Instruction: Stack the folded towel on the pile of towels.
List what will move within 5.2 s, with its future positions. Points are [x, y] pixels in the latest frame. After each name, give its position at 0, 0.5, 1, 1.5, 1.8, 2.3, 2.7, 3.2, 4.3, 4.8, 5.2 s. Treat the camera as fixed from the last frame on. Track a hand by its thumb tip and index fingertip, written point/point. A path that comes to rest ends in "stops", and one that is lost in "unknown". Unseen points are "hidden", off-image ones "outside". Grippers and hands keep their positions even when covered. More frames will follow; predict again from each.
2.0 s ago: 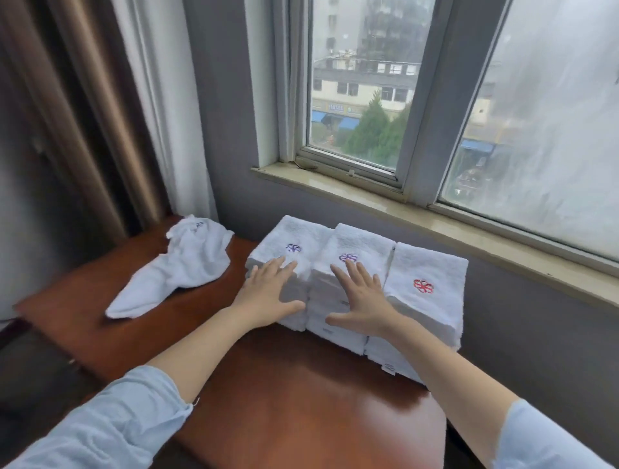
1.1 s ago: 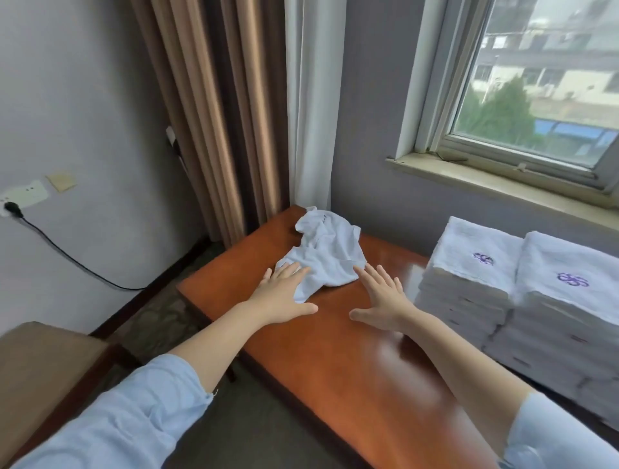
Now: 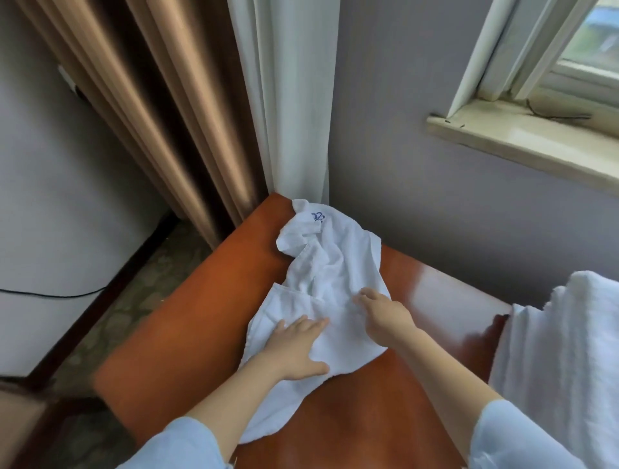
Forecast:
white towel with purple flower logo: [317, 308] [316, 347] [273, 412] [265, 447] outside outside outside outside outside outside outside
left hand: [328, 365]/[327, 315] [282, 381]/[284, 341] [220, 403]/[238, 360] outside/[295, 457] outside [366, 437]/[362, 429] [447, 453]/[440, 445] [379, 439]/[389, 408] [288, 339]/[293, 309] [179, 355]/[199, 347] [142, 391]/[149, 373]
right hand: [373, 313]/[353, 299] [365, 406]/[346, 385] outside outside outside outside outside outside [246, 394]/[244, 400] [174, 423]/[168, 441] [174, 419]/[162, 412]

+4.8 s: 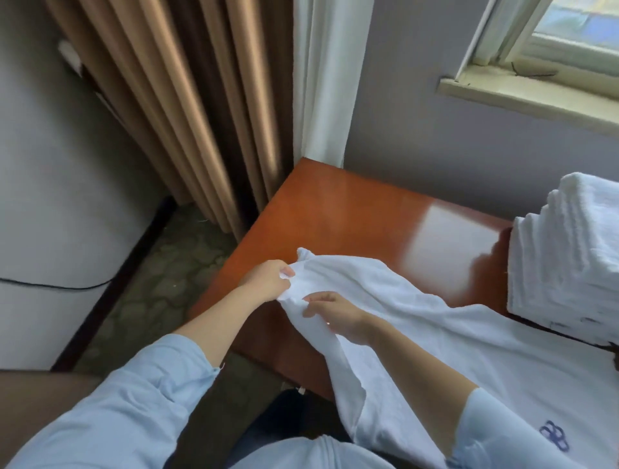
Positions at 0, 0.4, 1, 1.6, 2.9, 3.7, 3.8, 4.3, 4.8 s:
white towel with purple flower logo: [440, 363] [423, 375] [377, 358] [350, 326] [363, 325] [378, 320] [384, 320] [430, 342] [432, 357]
left hand: [282, 275]/[291, 271] [257, 306]/[256, 295] [279, 278]/[282, 271] [278, 229]/[281, 234] [376, 282]/[386, 270] [465, 337]/[480, 312] [466, 336]/[481, 308] [490, 293]/[490, 286] [492, 318]/[498, 317]
right hand: [304, 313]/[312, 318] [297, 315]/[285, 313] [319, 273]/[312, 267] [304, 244]/[302, 245] [410, 312]/[415, 294] [549, 387]/[553, 352] [553, 386]/[549, 351] [601, 346]/[593, 331] outside/[611, 371]

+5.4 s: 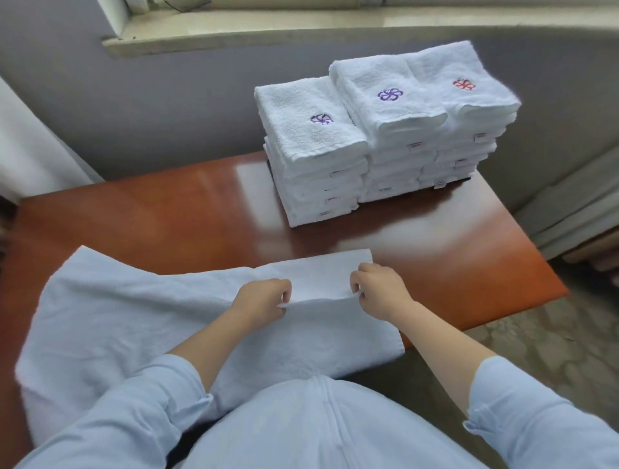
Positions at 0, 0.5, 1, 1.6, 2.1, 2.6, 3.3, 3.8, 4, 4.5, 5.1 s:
white towel with purple flower logo: [213, 334] [214, 326] [226, 311] [251, 312] [213, 318] [183, 322] [200, 305] [207, 310] [213, 313] [225, 322] [219, 336]
left hand: [282, 306]/[283, 299] [292, 317]/[304, 289] [299, 281]/[313, 253] [146, 306]/[141, 277] [56, 315]/[50, 298] [61, 306]/[49, 309] [32, 294]/[40, 291] [40, 330]/[39, 313] [61, 369]/[82, 343] [62, 429]/[69, 420] [34, 466]/outside
right hand: [368, 290]/[356, 288] [326, 333]/[324, 288] [340, 281]/[330, 248] [201, 282]/[194, 259] [110, 274]/[123, 255] [101, 268]/[102, 258] [69, 315]/[64, 315] [101, 326]/[92, 325] [121, 340]/[110, 335] [135, 423]/[121, 394] [170, 414]/[165, 410]

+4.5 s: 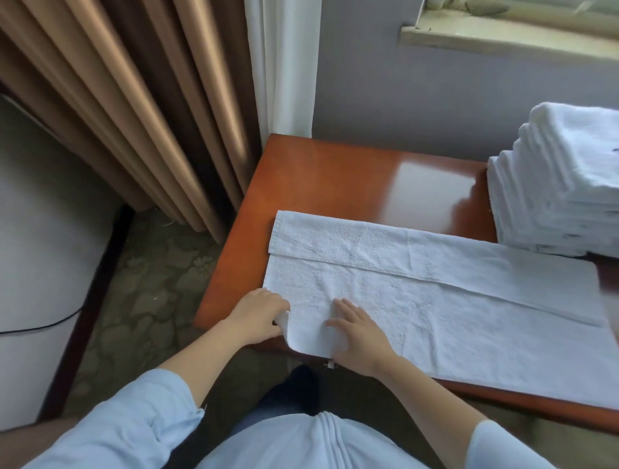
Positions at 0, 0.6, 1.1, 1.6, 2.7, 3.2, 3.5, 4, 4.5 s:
white towel with purple flower logo: [435, 305] [438, 316] [441, 286] [426, 274] [408, 276] [433, 277] [441, 274] [431, 271] [432, 273]
left hand: [283, 322]/[286, 318] [267, 338]/[262, 341] [269, 255]/[265, 262] [281, 240]/[280, 240] [490, 296]/[495, 280] [523, 283]/[515, 283] [521, 265]/[516, 267] [516, 265]/[512, 264] [496, 279]/[493, 269]
right hand: [333, 348]/[323, 318] [370, 357]/[361, 351] [394, 262]/[384, 265] [382, 252]/[376, 254] [548, 341]/[545, 310] [605, 318]/[604, 311] outside/[607, 280] [603, 279]/[596, 273] [558, 303]/[544, 282]

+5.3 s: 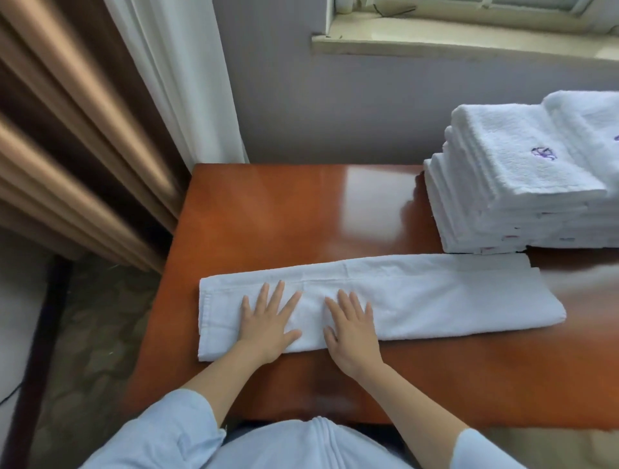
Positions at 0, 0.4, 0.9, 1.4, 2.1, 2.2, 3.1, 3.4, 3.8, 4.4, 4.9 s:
white towel with purple flower logo: [377, 300] [364, 302] [360, 303] [357, 305] [359, 306] [369, 309] [416, 300] [417, 296] [413, 301] [418, 348] [442, 345]
left hand: [299, 327]/[296, 288] [267, 315]/[264, 281] [221, 302]/[220, 295] [212, 300]/[213, 281] [226, 268]/[232, 256] [249, 258]/[256, 249] [400, 266]/[404, 262] [378, 281]/[397, 276] [384, 309]/[387, 273] [409, 324]/[395, 314] [508, 298]/[501, 270]
right hand: [328, 323]/[329, 294] [309, 331]/[312, 296] [266, 354]/[269, 308] [233, 364]/[226, 339] [230, 329]/[229, 325] [245, 324]/[250, 317] [408, 330]/[411, 315] [405, 326]/[406, 305] [394, 348]/[404, 306] [442, 368]/[431, 351] [540, 337]/[568, 326]

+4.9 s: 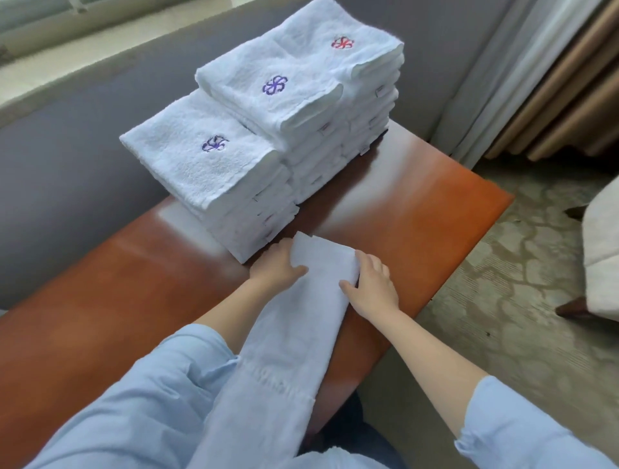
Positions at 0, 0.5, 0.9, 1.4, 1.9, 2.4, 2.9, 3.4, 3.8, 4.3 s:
white towel with purple flower logo: [285, 353] [294, 328] [290, 337] [235, 445] outside [238, 451] [248, 429] [251, 420] [253, 449] outside
left hand: [306, 266]/[292, 241] [318, 248]/[299, 219] [314, 240]/[311, 230] [239, 336]/[231, 337] [170, 460]/[177, 460] outside [221, 401]/[256, 359] [226, 409]/[252, 353] [215, 447]/[239, 391] outside/[223, 454]
right hand: [343, 280]/[357, 252] [353, 255]/[359, 230] [353, 252]/[354, 248] [298, 351]/[293, 356] outside outside [266, 456]/[294, 375] [269, 455]/[298, 374] outside/[306, 417] outside/[300, 453]

